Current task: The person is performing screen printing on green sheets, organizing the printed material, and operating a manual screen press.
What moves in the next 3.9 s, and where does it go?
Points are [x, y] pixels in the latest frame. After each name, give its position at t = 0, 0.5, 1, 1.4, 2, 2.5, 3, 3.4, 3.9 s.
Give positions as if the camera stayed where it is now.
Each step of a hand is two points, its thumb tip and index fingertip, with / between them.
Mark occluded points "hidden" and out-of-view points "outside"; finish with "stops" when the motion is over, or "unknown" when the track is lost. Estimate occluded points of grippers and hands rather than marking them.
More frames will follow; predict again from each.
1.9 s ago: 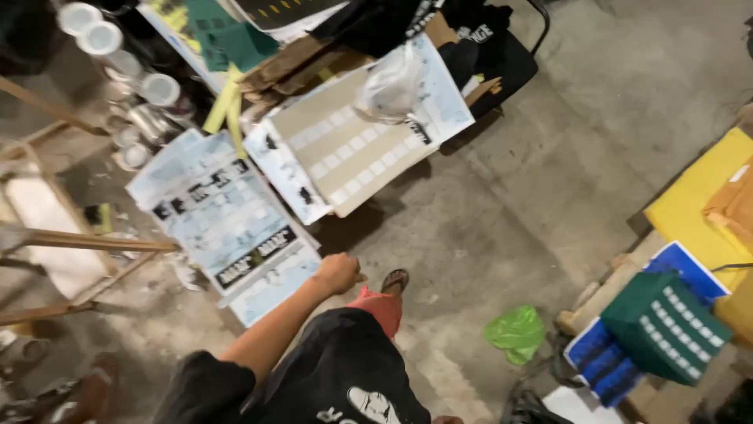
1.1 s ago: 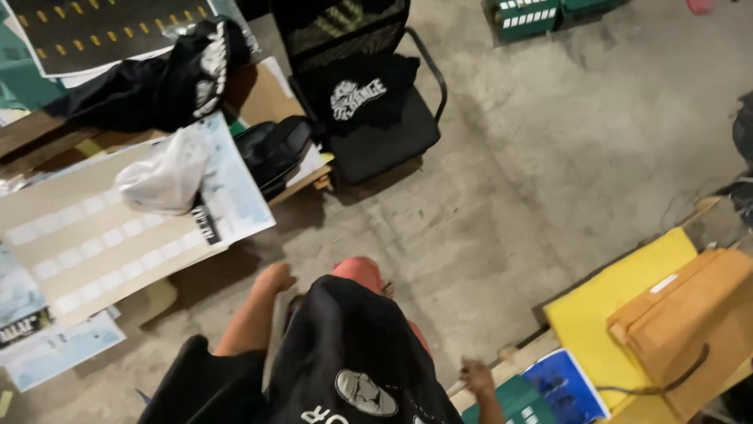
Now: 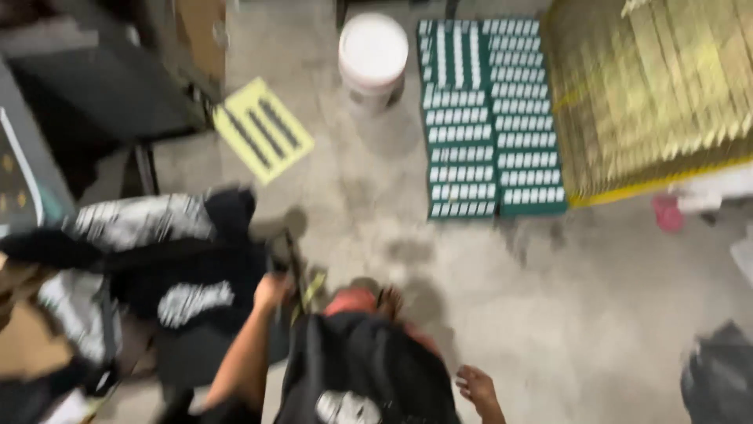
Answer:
green sheet with white squares: [456, 55] [456, 55] [456, 55] [456, 55] [456, 55] [456, 55] [473, 100] [471, 97] [497, 87]
left hand: [294, 276]/[293, 280] [271, 220]/[263, 224] outside outside [422, 27]/[420, 28] [412, 29]/[410, 29] [407, 31]/[405, 32] [405, 32]/[402, 33] [422, 15]/[421, 16]
right hand: [467, 362]/[464, 364] [441, 194]/[448, 209] [439, 86]/[445, 86] [442, 147]/[443, 150] [469, 158]/[470, 162] [477, 154]/[490, 156] [475, 148]/[487, 152] [476, 143]/[484, 145] [490, 121]/[496, 119]

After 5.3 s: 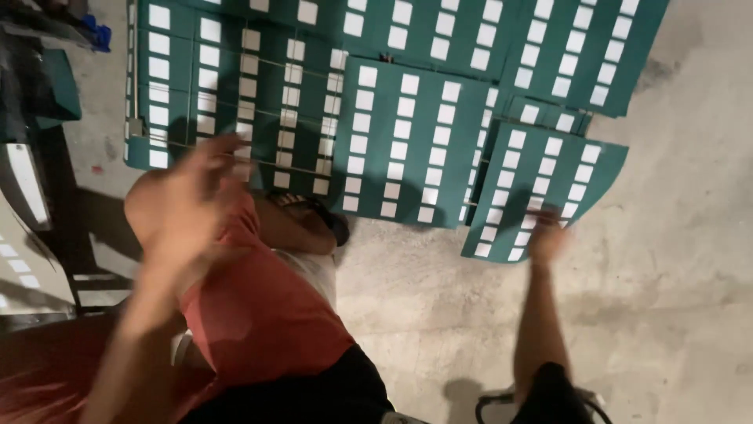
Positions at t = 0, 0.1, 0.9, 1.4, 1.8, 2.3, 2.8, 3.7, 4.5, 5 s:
green sheet with white squares: [541, 192] [532, 227] [532, 227] [532, 227] [532, 227] [532, 227] [532, 227] [532, 227] [553, 196] [541, 192]
green sheet with white squares: [406, 141] [406, 141] [294, 108] [232, 96] [236, 92] [222, 88] [211, 90] [200, 92] [213, 102] [213, 102]
left hand: [250, 176]/[249, 146] [173, 182]/[166, 152] [66, 263]/[62, 245] [47, 256]/[40, 245] [57, 252]/[42, 239] [58, 253]/[43, 241] [71, 253]/[60, 239] [89, 257]/[74, 243] unknown
right hand: [551, 216]/[569, 217] [497, 197]/[502, 190] [391, 146]/[401, 133] [316, 128]/[324, 125] [321, 133]/[328, 130] [313, 133]/[321, 134] [312, 131]/[317, 134] [311, 131]/[315, 135] [590, 245]/[592, 248] [592, 221]/[593, 222]

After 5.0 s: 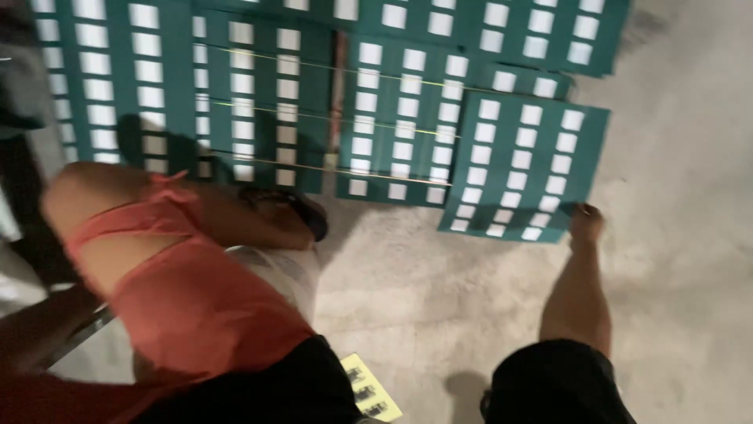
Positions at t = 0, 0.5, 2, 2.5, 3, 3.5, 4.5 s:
green sheet with white squares: [520, 168] [514, 237] [306, 83] [293, 83] [244, 114] stops
green sheet with white squares: hidden hidden hidden hidden outside outside [121, 266]
right hand: [580, 198]/[582, 200] [616, 222]/[626, 217] [391, 134]/[397, 127] [374, 131]/[383, 122] [318, 122]/[332, 118] outside [208, 305]/[147, 248]

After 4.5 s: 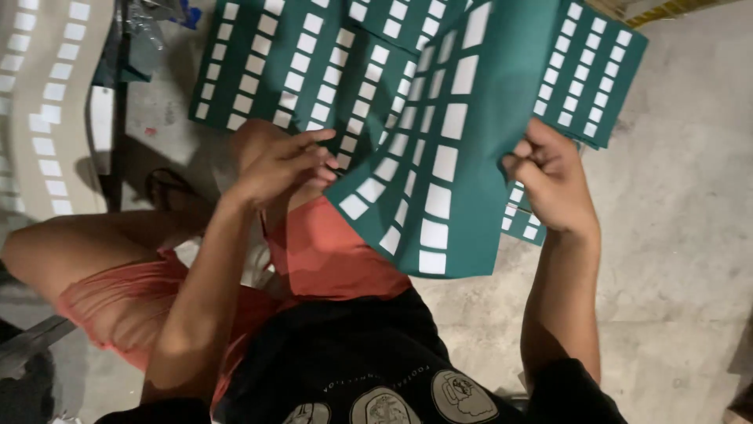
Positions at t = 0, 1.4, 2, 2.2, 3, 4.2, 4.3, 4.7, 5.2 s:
green sheet with white squares: [453, 147] [390, 122] [366, 117] [362, 119] [334, 118] [479, 164] [477, 161] [477, 154] [482, 146]
left hand: [322, 147]/[330, 128] [255, 155]/[273, 120] [234, 152]/[250, 116] [230, 151]/[248, 119] [212, 133]/[219, 99] [184, 227]/[178, 219] [184, 230]/[177, 223] [193, 228]/[187, 223] [194, 232]/[189, 225]
right hand: [511, 162]/[493, 129] [543, 157]/[556, 155] [511, 141]/[509, 126] [509, 142]/[506, 121] [480, 122]/[471, 112] [530, 193]/[533, 192] [527, 188]/[531, 187] [530, 178]/[533, 179] [529, 171]/[538, 171]

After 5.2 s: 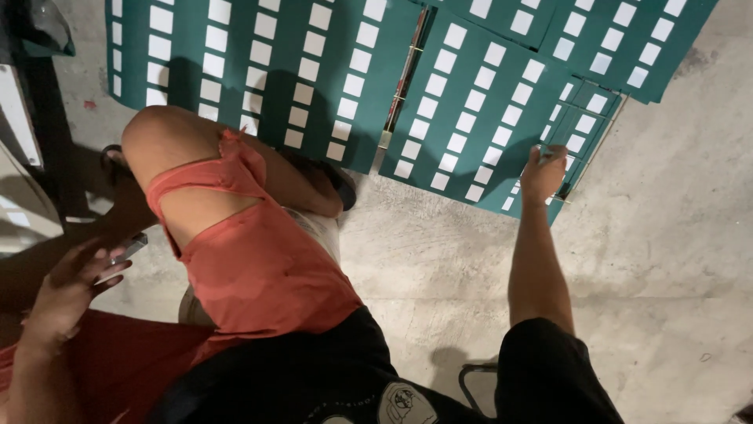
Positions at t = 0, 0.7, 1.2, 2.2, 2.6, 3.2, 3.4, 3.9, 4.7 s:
green sheet with white squares: [468, 115] [461, 129] stops
green sheet with white squares: hidden hidden hidden hidden hidden outside outside hidden [56, 389]
left hand: [102, 254]/[104, 241] [109, 260]/[115, 243] [106, 263]/[112, 244] [98, 251]/[103, 230] [109, 206]/[102, 187] [151, 194]/[140, 180] [155, 190]/[143, 172] [144, 192]/[126, 171] outside/[9, 229]
right hand: [524, 147]/[537, 148] [369, 172]/[358, 175] [369, 169]/[363, 167] [373, 164]/[365, 176] outside unknown

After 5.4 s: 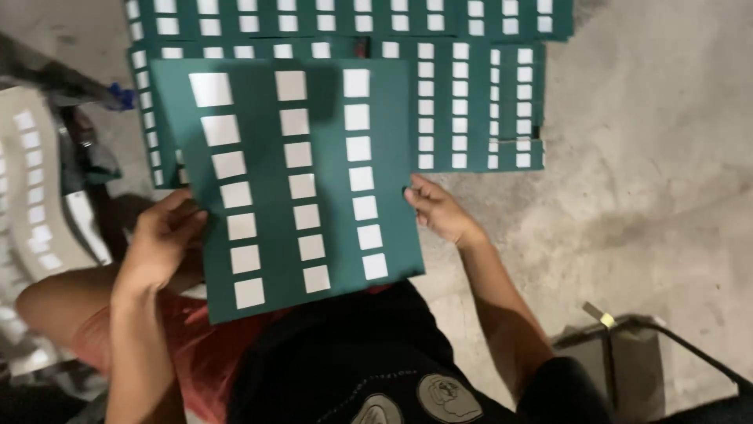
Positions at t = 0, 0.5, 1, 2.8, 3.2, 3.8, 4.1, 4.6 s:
green sheet with white squares: [302, 185] [483, 141] [508, 133] [499, 155] stops
wire drying rack shelf: hidden hidden hidden hidden outside [384, 90] [395, 101] [363, 80]
left hand: [209, 214]/[211, 192] [246, 188]/[241, 163] [182, 272]/[180, 268] [207, 290]/[199, 272] [232, 281]/[224, 266] [235, 266]/[224, 246] [240, 270]/[230, 254] [242, 261]/[240, 252]
right hand: [410, 186]/[407, 173] [553, 161]/[552, 151] [569, 139]/[568, 139] unknown

